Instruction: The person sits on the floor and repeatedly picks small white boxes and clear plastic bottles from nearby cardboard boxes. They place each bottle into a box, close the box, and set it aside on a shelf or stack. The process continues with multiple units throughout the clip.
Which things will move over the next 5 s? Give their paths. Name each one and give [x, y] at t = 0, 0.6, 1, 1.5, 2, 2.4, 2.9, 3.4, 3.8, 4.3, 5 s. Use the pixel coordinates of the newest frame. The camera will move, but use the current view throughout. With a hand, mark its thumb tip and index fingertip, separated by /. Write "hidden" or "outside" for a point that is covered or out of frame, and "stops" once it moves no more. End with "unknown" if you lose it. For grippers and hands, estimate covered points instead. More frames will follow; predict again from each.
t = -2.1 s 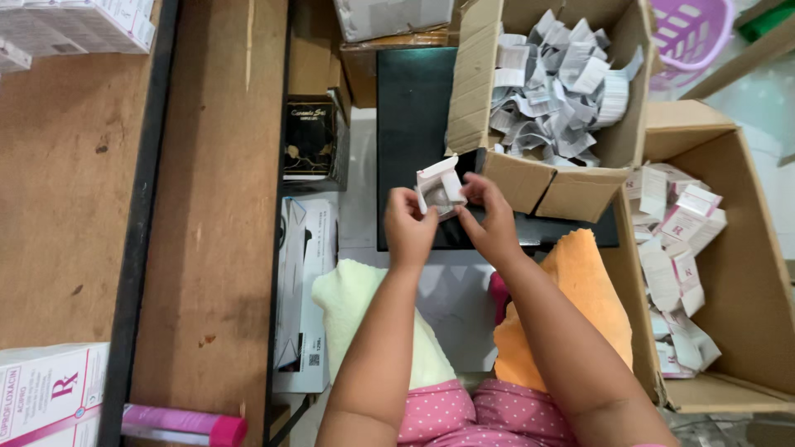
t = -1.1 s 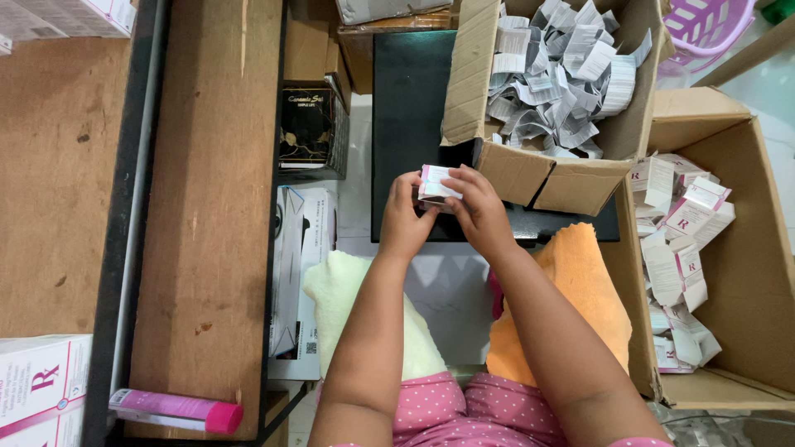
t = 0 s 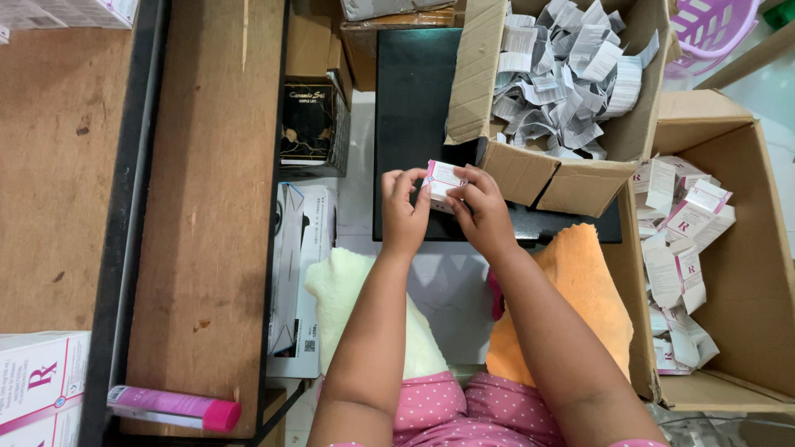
white and pink medicine box: [443, 185] [444, 185] [449, 183] [446, 204] [322, 202] outside hidden hidden hidden hidden hidden
left hand: [425, 186]/[424, 174] [428, 184]/[436, 175] [430, 189]/[438, 173] [451, 228]/[439, 192] [347, 228]/[300, 182] outside [11, 244]/outside [477, 277]/[479, 239] [640, 300]/[652, 260] [641, 303]/[641, 287] [631, 298]/[632, 284]
right hand: [450, 201]/[453, 194] [453, 198]/[455, 192] [449, 209]/[456, 199] [456, 227]/[456, 217] [472, 213]/[475, 201] [451, 206]/[447, 199] [448, 208]/[445, 201] [449, 220]/[452, 217] [647, 228]/[655, 227] [621, 308]/[619, 290] [634, 307]/[627, 308]

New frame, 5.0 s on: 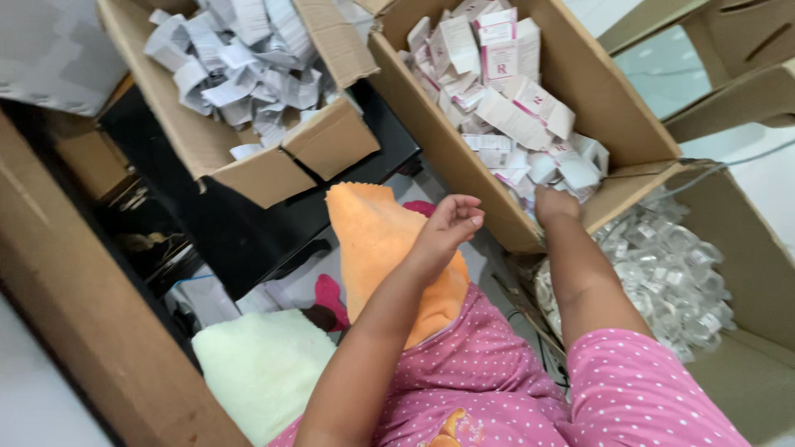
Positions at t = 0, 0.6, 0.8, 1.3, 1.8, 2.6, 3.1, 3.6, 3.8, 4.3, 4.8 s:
white and pink medicine box: hidden [526, 178] [533, 153] [425, 126] [288, 277] [322, 272] [333, 278] [335, 285] [327, 281] [308, 250] [294, 244]
left hand: [476, 219]/[476, 204] [475, 214]/[473, 198] [484, 215]/[458, 175] [378, 261]/[337, 182] [275, 330]/[187, 288] [290, 306]/[260, 290] [289, 294]/[254, 274] [285, 292]/[264, 271] [266, 280]/[267, 265] [235, 291]/[237, 273] [235, 294]/[226, 292]
right hand: [539, 192]/[538, 194] [533, 175]/[531, 172] [575, 144]/[578, 146] [463, 219]/[465, 214] [278, 324]/[271, 305] [285, 262]/[284, 269] [291, 261]/[288, 246] [293, 285]/[286, 273] [284, 279]/[273, 254] [288, 259]/[282, 254] [278, 253]/[280, 231]

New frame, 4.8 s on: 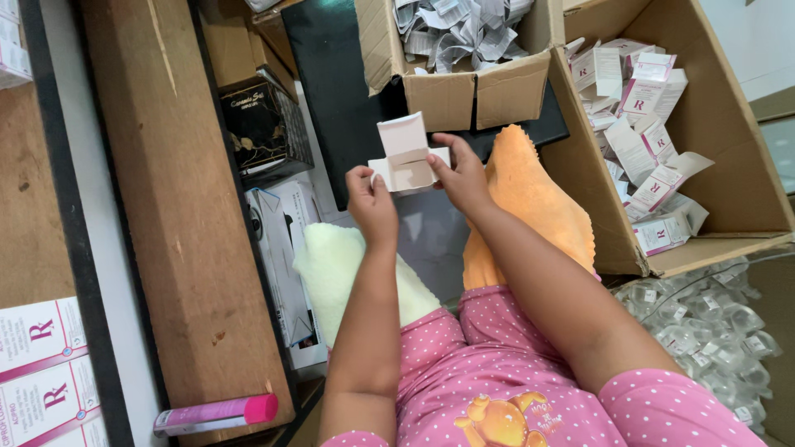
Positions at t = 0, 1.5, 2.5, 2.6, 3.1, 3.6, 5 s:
white and pink medicine box: [409, 166] [440, 160] stops
clear plastic bottle: hidden hidden hidden hidden [689, 426] [788, 259] [446, 173]
left hand: [379, 173]/[371, 168] [690, 382]/[700, 370] [667, 345]/[666, 336] [668, 345]/[667, 336] [664, 338]/[665, 328] [707, 302]/[734, 244] [464, 196]/[432, 159]
right hand: [429, 156]/[432, 140] [700, 373]/[703, 367] [654, 390]/[666, 399] [653, 392]/[666, 399] [694, 403]/[702, 414] [787, 278]/outside [590, 101]/[609, 96]

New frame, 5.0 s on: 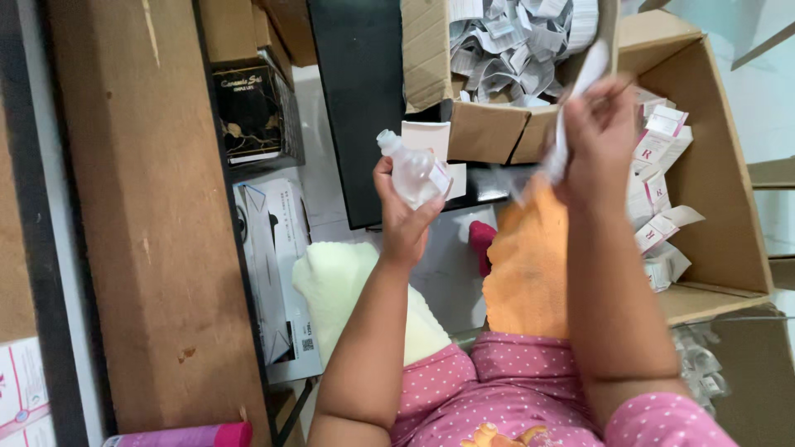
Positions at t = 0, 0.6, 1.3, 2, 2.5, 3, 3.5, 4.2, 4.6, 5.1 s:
white and pink medicine box: [432, 155] [432, 155] [432, 155] [432, 155] [432, 155] [412, 160] [413, 165] [419, 158] [423, 159] [415, 152]
clear plastic bottle: [416, 173] [448, 183] [464, 186] [459, 169] [464, 144] [417, 156] [418, 159] [421, 160] [422, 163] hidden
folded paper leaflet: [573, 112] [476, 194] [460, 210] [446, 184] [452, 155] [413, 163] hidden hidden hidden hidden
left hand: [435, 199]/[402, 156] [449, 215]/[439, 166] [445, 212]/[436, 160] [466, 201]/[441, 191] [396, 157]/[349, 140] [402, 173]/[398, 159] [401, 173]/[397, 156] [401, 167]/[378, 152] [418, 174]/[404, 160] [416, 177]/[416, 157]
right hand: [572, 108]/[592, 105] [494, 170]/[467, 142] [469, 228]/[472, 157] [469, 205]/[465, 149] [444, 177]/[471, 129] [410, 176]/[427, 132] [417, 180]/[423, 134] [423, 180]/[440, 146] [451, 152]/[455, 131] [429, 151]/[430, 120]

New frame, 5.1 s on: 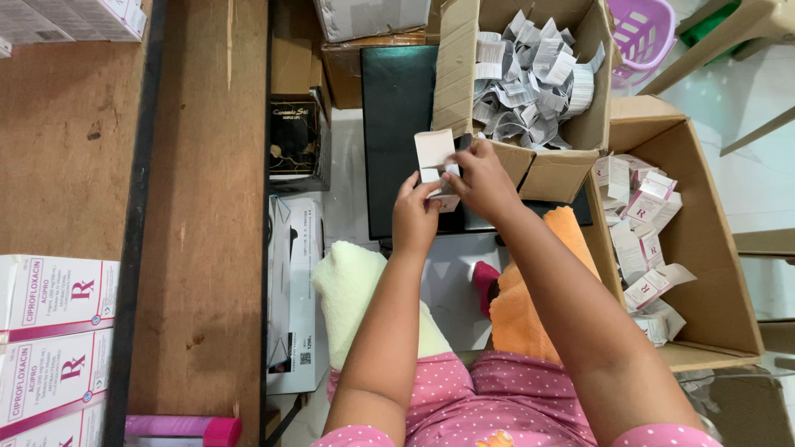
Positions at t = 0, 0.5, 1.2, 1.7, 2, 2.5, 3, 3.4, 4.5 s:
white and pink medicine box: [439, 178] [443, 179] [439, 185] [438, 183] [413, 169] [382, 48] [364, 7] [359, 20] [359, 20]
left hand: [436, 201]/[438, 183] [436, 200]/[436, 184] [437, 198]/[429, 180] [445, 204]/[434, 187] [416, 183]/[404, 170] [377, 55]/[384, 15] [374, 4]/outside [522, 121]/[516, 108] [646, 417]/[656, 412]
right hand: [451, 178]/[454, 151] [451, 171]/[455, 132] [449, 199]/[441, 184] [448, 209]/[441, 185] [448, 230]/[453, 182] [427, 187]/[422, 156] [431, 183]/[426, 155] [470, 182]/[477, 163] outside

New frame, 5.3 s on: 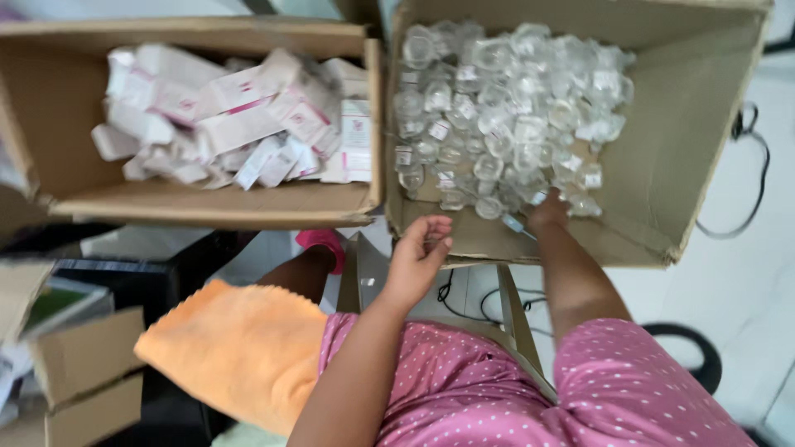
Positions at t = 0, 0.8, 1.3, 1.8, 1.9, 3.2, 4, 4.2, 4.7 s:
clear plastic bottle: [540, 196] [250, 266] [235, 251] outside outside outside stops
white and pink medicine box: hidden [263, 175] [323, 117] outside outside outside outside outside outside
left hand: [451, 244]/[448, 223] [257, 260]/[246, 253] [251, 244]/[239, 240] [80, 434]/[55, 438] outside outside outside outside outside
right hand: [523, 206]/[555, 188] [289, 232]/[256, 198] [321, 167]/[322, 157] outside/[1, 180] outside outside outside outside outside

